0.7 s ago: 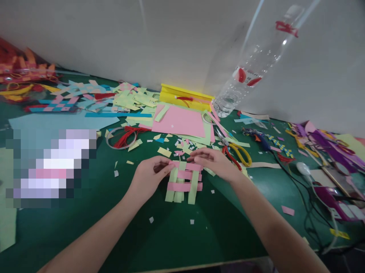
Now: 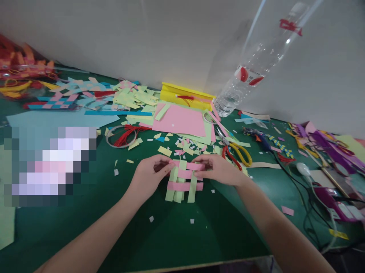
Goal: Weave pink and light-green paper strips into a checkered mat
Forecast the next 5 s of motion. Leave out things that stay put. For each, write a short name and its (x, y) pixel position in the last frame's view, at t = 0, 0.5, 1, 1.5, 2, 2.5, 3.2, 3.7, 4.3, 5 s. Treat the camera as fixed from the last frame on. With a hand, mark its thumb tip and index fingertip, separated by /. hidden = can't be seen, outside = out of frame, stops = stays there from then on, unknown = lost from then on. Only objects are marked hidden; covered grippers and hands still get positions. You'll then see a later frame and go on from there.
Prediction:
pink and light-green woven paper mat: (184, 180) (184, 180) (184, 183) (184, 184) (184, 182) (184, 182) (184, 185) (184, 187) (183, 187) (176, 181)
left hand: (176, 163)/(173, 166) (174, 163)/(173, 166) (176, 164)/(174, 167) (176, 165)/(174, 168) (177, 166)/(174, 169) (177, 165)/(174, 168) (173, 169)/(173, 159) (184, 203)/(185, 171) (179, 204)/(184, 171) (225, 190)/(224, 176)
right hand: (193, 174)/(190, 165) (198, 163)/(194, 162) (196, 164)/(195, 167) (194, 164)/(193, 168) (189, 163)/(189, 168) (187, 161)/(187, 166) (189, 165)/(184, 160) (189, 208)/(186, 183) (194, 196)/(193, 185) (201, 180)/(200, 178)

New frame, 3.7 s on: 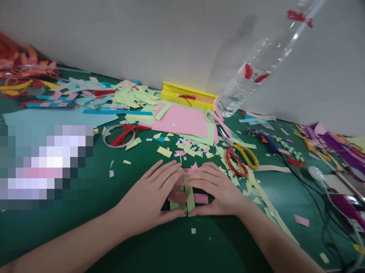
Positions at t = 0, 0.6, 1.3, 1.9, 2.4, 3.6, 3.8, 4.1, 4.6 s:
pink and light-green woven paper mat: (184, 191) (183, 191) (175, 185) (183, 197) (183, 191) (182, 193) stops
left hand: (184, 209)/(185, 174) (179, 210)/(185, 173) (231, 196)/(230, 179) (214, 159)/(205, 165) (182, 196)/(180, 183) (173, 199)/(180, 185) (173, 201)/(179, 186) (171, 199)/(179, 186) (174, 200)/(181, 193)
right hand: (190, 215)/(186, 187) (196, 202)/(194, 189) (203, 183)/(202, 182) (199, 184)/(196, 181) (200, 178)/(194, 179) (186, 203)/(181, 191) (186, 204)/(181, 190) (187, 202)/(182, 189) (185, 207)/(183, 188)

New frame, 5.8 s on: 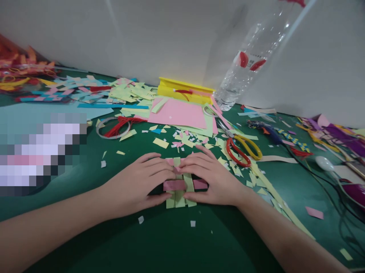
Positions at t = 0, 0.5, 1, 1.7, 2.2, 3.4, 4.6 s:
left hand: (169, 191)/(178, 182) (161, 172)/(176, 172) (159, 165)/(173, 162) (162, 166)/(167, 160) (161, 167)/(167, 167) (170, 177)/(169, 166) (172, 190)/(172, 169)
right hand: (183, 196)/(178, 174) (182, 197)/(177, 173) (181, 197)/(179, 174) (182, 188)/(181, 170) (180, 202)/(172, 175) (177, 201)/(171, 175) (181, 197)/(176, 171)

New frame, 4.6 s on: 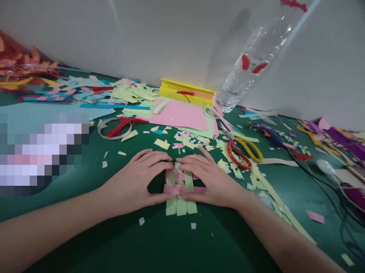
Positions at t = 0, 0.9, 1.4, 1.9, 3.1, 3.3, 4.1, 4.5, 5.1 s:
left hand: (172, 192)/(173, 171) (172, 195)/(175, 171) (173, 198)/(178, 187) (173, 197)/(183, 190) (172, 191)/(180, 189) (172, 192)/(181, 190) (173, 186)/(176, 187) stops
right hand: (182, 199)/(177, 172) (181, 193)/(176, 171) (186, 179)/(184, 178) (184, 218)/(182, 190) (189, 182)/(183, 171) (194, 173)/(185, 159) (192, 180)/(187, 184) (191, 177)/(185, 181) (188, 179)/(182, 181)

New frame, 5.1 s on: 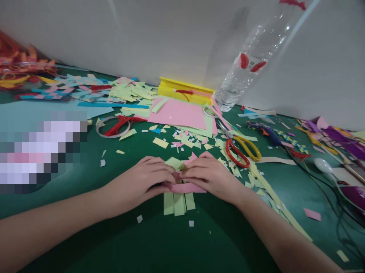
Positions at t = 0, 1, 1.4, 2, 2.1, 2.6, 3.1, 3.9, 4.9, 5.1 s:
left hand: (170, 187)/(176, 187) (170, 187)/(172, 190) (170, 188)/(172, 190) (168, 187)/(168, 192) (168, 186)/(169, 191) (169, 188)/(169, 192) (169, 188)/(171, 195) (169, 188)/(176, 192) (170, 191)/(183, 176) (169, 192)/(183, 177)
right hand: (187, 177)/(180, 179) (178, 198)/(184, 188) (177, 195)/(184, 189) (178, 184)/(184, 185) (178, 183)/(183, 184) (176, 176)/(188, 185) (182, 173)/(188, 188) (184, 199)/(179, 177) (195, 192)/(184, 167) (195, 191)/(183, 169)

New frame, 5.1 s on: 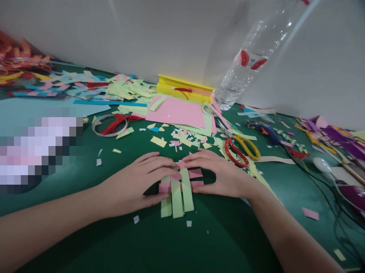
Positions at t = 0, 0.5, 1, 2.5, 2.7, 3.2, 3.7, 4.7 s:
left hand: (166, 192)/(180, 177) (165, 189)/(182, 177) (170, 201)/(177, 198) (169, 203)/(177, 197) (167, 202)/(180, 193) (167, 199)/(181, 194) (170, 198)/(183, 191) (167, 197)/(180, 195)
right hand: (193, 191)/(181, 168) (194, 188)/(188, 172) (190, 198)/(195, 188) (206, 204)/(195, 191) (205, 205)/(194, 194) (202, 206)/(194, 200) (202, 189)/(207, 190) (194, 168)/(189, 174)

